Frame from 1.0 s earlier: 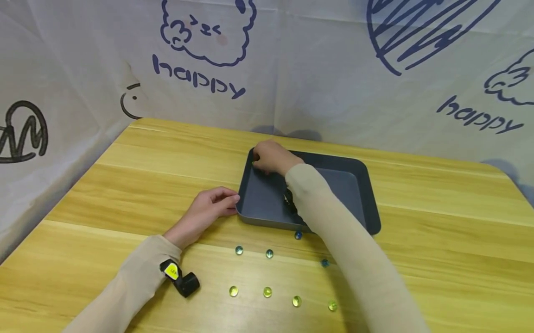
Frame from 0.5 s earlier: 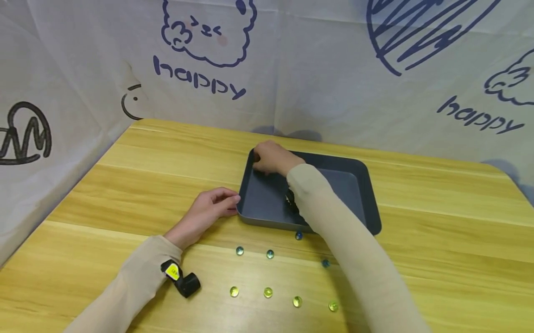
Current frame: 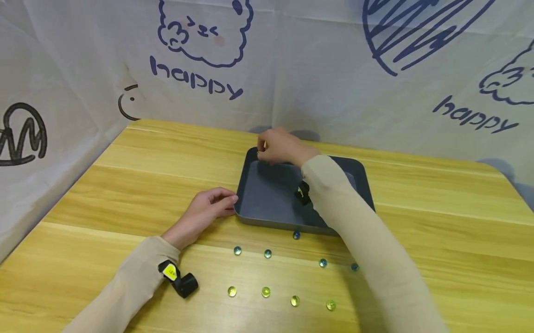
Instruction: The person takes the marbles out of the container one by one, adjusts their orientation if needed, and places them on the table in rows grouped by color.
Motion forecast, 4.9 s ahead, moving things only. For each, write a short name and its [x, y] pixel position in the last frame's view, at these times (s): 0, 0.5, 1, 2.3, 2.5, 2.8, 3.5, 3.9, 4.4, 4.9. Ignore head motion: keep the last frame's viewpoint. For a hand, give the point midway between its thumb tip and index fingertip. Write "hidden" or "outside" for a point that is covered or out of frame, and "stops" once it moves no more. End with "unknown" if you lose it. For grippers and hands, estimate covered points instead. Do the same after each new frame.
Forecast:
yellow glass marble: hidden hidden [271, 164] [341, 215] [354, 222] [357, 242] [357, 286] [366, 308] [363, 308] [361, 306]
right hand: [258, 155] [265, 154] [269, 166] [333, 216] [346, 223] [351, 243] [351, 284] [359, 302] stops

